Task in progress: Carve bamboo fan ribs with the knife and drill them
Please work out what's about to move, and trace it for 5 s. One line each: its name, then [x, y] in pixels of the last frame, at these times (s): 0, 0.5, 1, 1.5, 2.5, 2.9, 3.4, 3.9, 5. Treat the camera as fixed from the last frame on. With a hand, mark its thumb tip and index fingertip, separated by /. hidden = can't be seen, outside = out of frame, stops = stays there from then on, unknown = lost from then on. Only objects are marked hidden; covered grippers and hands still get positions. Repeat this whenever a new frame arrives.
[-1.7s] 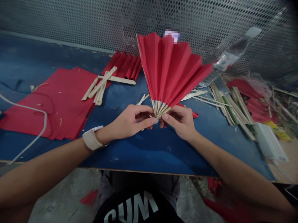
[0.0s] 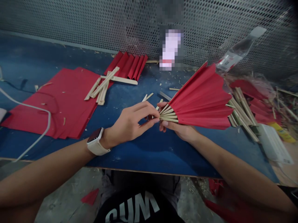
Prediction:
red paper fan with bamboo ribs: [199, 102] [203, 101] [161, 79] [191, 78] [188, 79] stops
red-handled knife: [167, 97] [167, 97] [167, 97] [167, 97] [179, 98] [177, 100] [175, 102] [168, 110] [185, 98]
few thin bamboo strips: [148, 98] [148, 98] [148, 98] [151, 106] [142, 99] [131, 94] [131, 94] [128, 93] [119, 100]
left hand: [157, 118]/[158, 119] [156, 117]/[158, 118] [157, 121]/[158, 119] [156, 123]/[158, 121] [136, 104]/[137, 99] [128, 101]/[129, 94] [126, 101]/[128, 96] [129, 95]/[123, 98] [135, 111]/[144, 116]
right hand: [160, 122]/[156, 103] [160, 120]/[155, 106] [171, 100]/[174, 104] [185, 90]/[193, 84] [174, 102]/[176, 100] [172, 103]/[173, 101] [170, 105]/[170, 102] [163, 112]/[163, 110] [173, 103]/[178, 107]

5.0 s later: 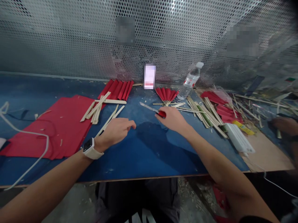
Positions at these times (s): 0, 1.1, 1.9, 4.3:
red-handled knife: [157, 111] [200, 108] hidden [210, 105]
right hand: [156, 116]/[160, 118] [195, 111]/[199, 113] unknown

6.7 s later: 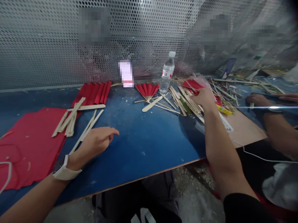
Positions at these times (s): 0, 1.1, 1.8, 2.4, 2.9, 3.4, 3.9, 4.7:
red-handled knife: hidden [155, 106] [143, 109] [136, 118] [134, 118] [137, 119] [133, 126] [131, 127]
wide bamboo piece with rounded end: [152, 104] [147, 108] [131, 111] [107, 122] [93, 111] [103, 111] [106, 113] [108, 115]
left hand: [107, 134]/[119, 136] [108, 135]/[119, 137] [119, 128]/[122, 119] [116, 115]/[119, 120] [110, 116]/[110, 119] [114, 118]/[112, 120] [114, 119]/[115, 116] [115, 120]/[114, 122]

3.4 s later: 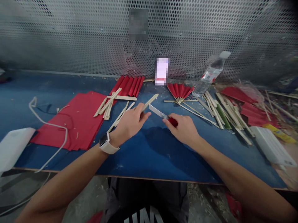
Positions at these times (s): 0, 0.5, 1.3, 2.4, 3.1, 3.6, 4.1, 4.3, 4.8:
red-handled knife: [167, 118] [164, 123] [161, 124] [178, 117] [187, 104] [171, 114] [174, 122] [173, 122] [178, 119]
wide bamboo piece with rounded end: [148, 103] [150, 106] [150, 108] [157, 114] [155, 112] [154, 113] [160, 114] [160, 116] [163, 124]
left hand: [147, 112]/[145, 113] [147, 113]/[147, 110] [147, 114]/[145, 115] [154, 115]/[152, 120] [152, 113]/[151, 117] [154, 114]/[154, 119] [155, 117]/[158, 112] [158, 120]/[157, 116] [162, 129]/[159, 119]
right hand: [164, 119]/[168, 123] [158, 125]/[159, 131] [158, 122]/[162, 132] [170, 115]/[172, 126] [179, 101]/[181, 106] [175, 115]/[170, 118] [176, 115]/[163, 129] [176, 118]/[164, 130] [165, 122]/[160, 121]

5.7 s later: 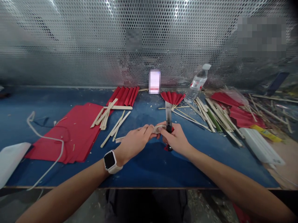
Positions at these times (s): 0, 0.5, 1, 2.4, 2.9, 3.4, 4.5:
red-handled knife: [169, 125] [172, 125] [174, 123] [173, 129] [173, 129] [173, 129] [166, 117]
wide bamboo piece with rounded end: [155, 130] [155, 128] [155, 129] [152, 126] [152, 126] [151, 122] [143, 129]
left hand: [155, 134]/[153, 129] [153, 131]/[153, 132] [153, 132]/[153, 132] [150, 129]/[149, 129] [150, 129]/[150, 130] [148, 125]/[150, 127] [147, 122]/[151, 126]
right hand: [157, 128]/[155, 130] [156, 132]/[157, 126] [156, 132]/[157, 122] unknown

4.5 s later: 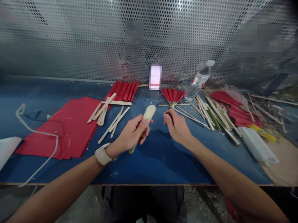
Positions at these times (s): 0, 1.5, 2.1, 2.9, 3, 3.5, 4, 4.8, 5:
red-handled knife: [167, 113] [161, 119] [158, 124] [162, 121] [159, 121] [155, 128] stops
wide bamboo piece with rounded end: [143, 125] [142, 127] [144, 127] [145, 125] [144, 124] [150, 123] [153, 120] stops
left hand: [148, 118]/[152, 123] [149, 120]/[152, 124] [151, 120]/[149, 127] [150, 122]/[147, 130] [149, 120]/[148, 128] [153, 126]/[153, 135] [151, 125]/[147, 137] [151, 124]/[147, 134] [151, 124]/[146, 134]
right hand: [164, 114]/[164, 119] [158, 119]/[165, 125] [154, 125]/[163, 130] [155, 123]/[165, 130] [154, 123]/[164, 131] [150, 129]/[160, 136] [150, 128]/[157, 137] [150, 126]/[160, 135] [150, 126]/[161, 134]

